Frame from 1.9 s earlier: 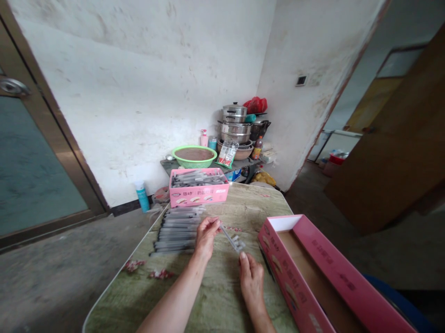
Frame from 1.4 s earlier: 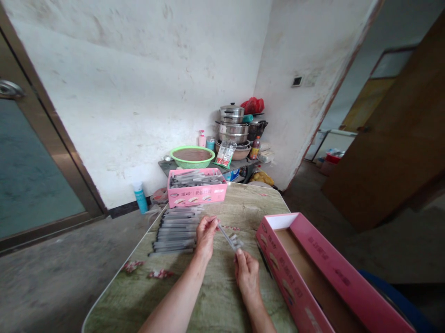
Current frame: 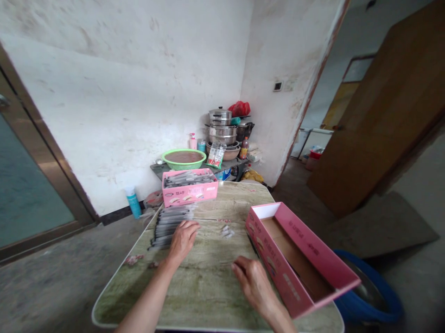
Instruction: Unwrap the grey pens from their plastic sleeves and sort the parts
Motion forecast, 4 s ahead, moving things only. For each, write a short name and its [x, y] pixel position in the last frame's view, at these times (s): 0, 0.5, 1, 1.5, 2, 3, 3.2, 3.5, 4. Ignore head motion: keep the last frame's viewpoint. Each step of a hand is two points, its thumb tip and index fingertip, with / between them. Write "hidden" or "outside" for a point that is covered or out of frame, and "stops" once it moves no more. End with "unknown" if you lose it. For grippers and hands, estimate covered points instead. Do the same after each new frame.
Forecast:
empty pink cardboard box: [292, 255] [295, 254] [308, 247] [306, 248] [299, 249] [297, 249] [296, 256] [295, 257] [290, 261]
left hand: [197, 232]/[204, 227] [234, 243]/[241, 241] [234, 246]/[241, 246] [233, 246]/[241, 245] [228, 243]/[234, 232] [234, 238]/[236, 227] [260, 241]/[250, 228] [269, 250]/[262, 239] [259, 252]/[260, 243]
right hand: [235, 264]/[238, 279] [292, 277]/[297, 278] [306, 272]/[311, 281] [304, 272]/[305, 275] [295, 273]/[298, 280] [298, 275]/[294, 257] [299, 297]/[286, 267] [290, 303]/[277, 275] [321, 296]/[316, 277]

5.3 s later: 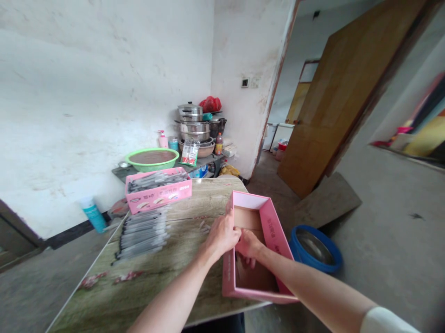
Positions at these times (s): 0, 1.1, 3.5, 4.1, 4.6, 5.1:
empty pink cardboard box: [256, 246] [255, 253] [184, 242] [211, 265] [227, 264] [224, 218]
left hand: [233, 229]/[235, 218] [231, 234]/[234, 225] [153, 233]/[159, 215] [186, 238]/[196, 213] [207, 237]/[214, 213] [194, 211]/[197, 200]

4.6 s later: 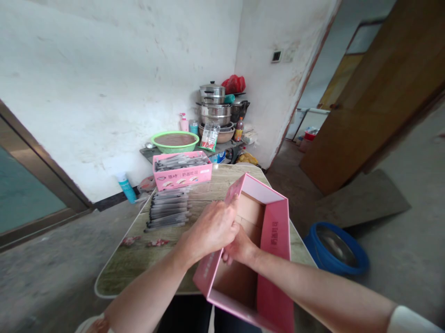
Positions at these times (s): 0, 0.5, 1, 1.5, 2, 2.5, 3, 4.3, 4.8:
empty pink cardboard box: [250, 250] [247, 205] [248, 176] [254, 179] [263, 183] [259, 184] stops
grey pen: hidden hidden [232, 229] [232, 229] [232, 229] [232, 229] [232, 229] [230, 228] [225, 220]
thin black pen refills: [247, 219] [247, 219] [247, 219] [247, 219] [247, 219] [232, 223] stops
left hand: [232, 222]/[238, 199] [217, 196]/[220, 185] [238, 182]/[228, 175] [249, 181]/[246, 179] [242, 187]/[239, 178] [216, 213]/[221, 204] [215, 213]/[221, 207] [231, 226]/[231, 214] [225, 226]/[227, 214]
right hand: [222, 233]/[218, 242] [293, 197]/[296, 198] [280, 228]/[281, 230] [269, 228]/[270, 231] [257, 220]/[255, 223] [237, 218]/[237, 220] [240, 207]/[239, 212] [240, 214]/[238, 214] [234, 218]/[230, 217]

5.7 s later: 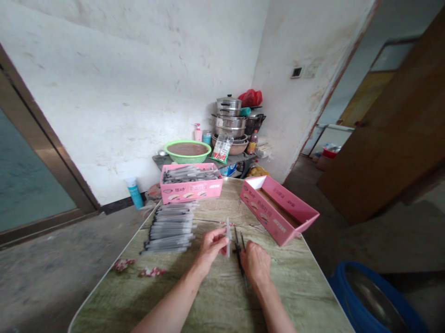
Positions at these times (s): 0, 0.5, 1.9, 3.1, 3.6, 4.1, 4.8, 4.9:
grey pen: [227, 239] [225, 235] [223, 234] [217, 230] [218, 229] [218, 229] [221, 232] [222, 233]
left hand: [230, 239]/[230, 230] [227, 235]/[229, 228] [227, 240]/[227, 233] [221, 232]/[219, 229] stops

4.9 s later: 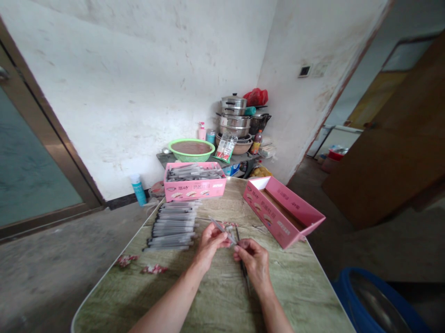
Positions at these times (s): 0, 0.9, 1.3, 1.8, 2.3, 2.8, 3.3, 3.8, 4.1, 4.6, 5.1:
grey pen: [225, 233] [225, 233] [224, 231] [223, 232] [224, 232] [225, 232] [223, 230] [178, 208] [167, 204] [169, 208] [168, 208]
left hand: [227, 234]/[224, 229] [228, 234]/[225, 230] [227, 233]/[223, 230] [227, 233]/[223, 230] [227, 234]/[224, 230] [229, 235]/[226, 231] [226, 232]/[223, 228] [187, 208]/[180, 205] [168, 202]/[162, 202] [177, 205]/[171, 202] [169, 209]/[167, 203]
right hand: [236, 247]/[239, 249] [241, 241]/[238, 254] [240, 242]/[238, 255] [241, 242]/[238, 253] [241, 242]/[238, 256] [243, 241]/[238, 253] [246, 241]/[240, 252] [273, 237]/[265, 244] [270, 237]/[263, 244] [266, 238]/[261, 244] [266, 238]/[261, 246]

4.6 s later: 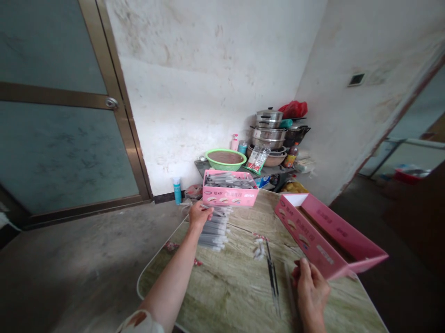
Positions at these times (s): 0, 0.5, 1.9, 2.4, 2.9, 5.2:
grey pen: [207, 209] [205, 209] [254, 216] [263, 216] [233, 202] [234, 160]
left hand: [214, 208]/[209, 204] [206, 210]/[204, 204] [260, 224]/[259, 211] [269, 225]/[265, 210] [239, 205]/[239, 197] [229, 166]/[230, 164]
right hand: [302, 260]/[295, 265] [303, 260]/[295, 267] outside outside [284, 310]/[273, 311] [288, 272]/[284, 272]

